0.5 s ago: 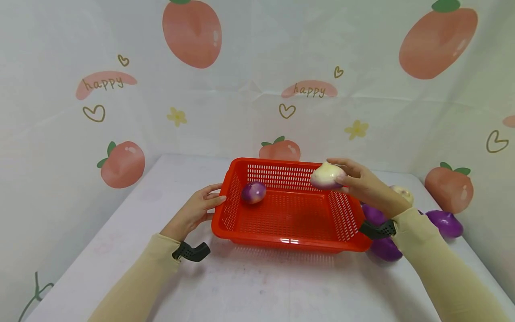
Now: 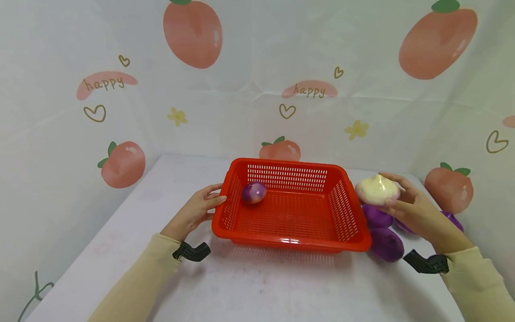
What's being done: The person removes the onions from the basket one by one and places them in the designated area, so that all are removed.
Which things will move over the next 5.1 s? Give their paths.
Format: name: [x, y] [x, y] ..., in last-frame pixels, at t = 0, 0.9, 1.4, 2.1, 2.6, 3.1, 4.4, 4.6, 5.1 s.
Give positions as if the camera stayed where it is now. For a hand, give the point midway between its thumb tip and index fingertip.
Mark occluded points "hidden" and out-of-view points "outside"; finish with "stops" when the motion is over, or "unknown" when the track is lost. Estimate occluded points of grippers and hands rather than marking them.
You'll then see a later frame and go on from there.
large cream and purple onion: [378, 191] [443, 237] [433, 243] [421, 251] [421, 251] [422, 252] [424, 255] stops
right hand: [382, 188] [455, 238] unknown

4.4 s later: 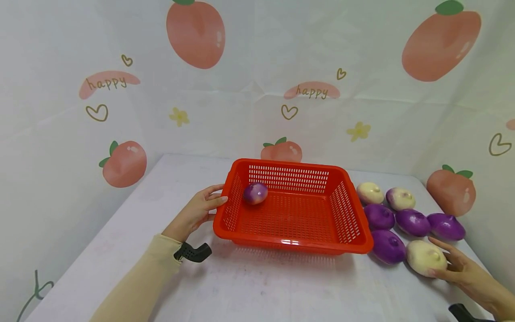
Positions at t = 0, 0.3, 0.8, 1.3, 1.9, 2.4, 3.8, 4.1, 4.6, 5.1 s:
small purple and white onion: [256, 194] [256, 194] [256, 194] [256, 194] [256, 194] [256, 194] [256, 195] [258, 189] [273, 170] hidden
right hand: [428, 253] [428, 253] [428, 253] [438, 245] [356, 165] [268, 161] [256, 196] [257, 189] [271, 169] unknown

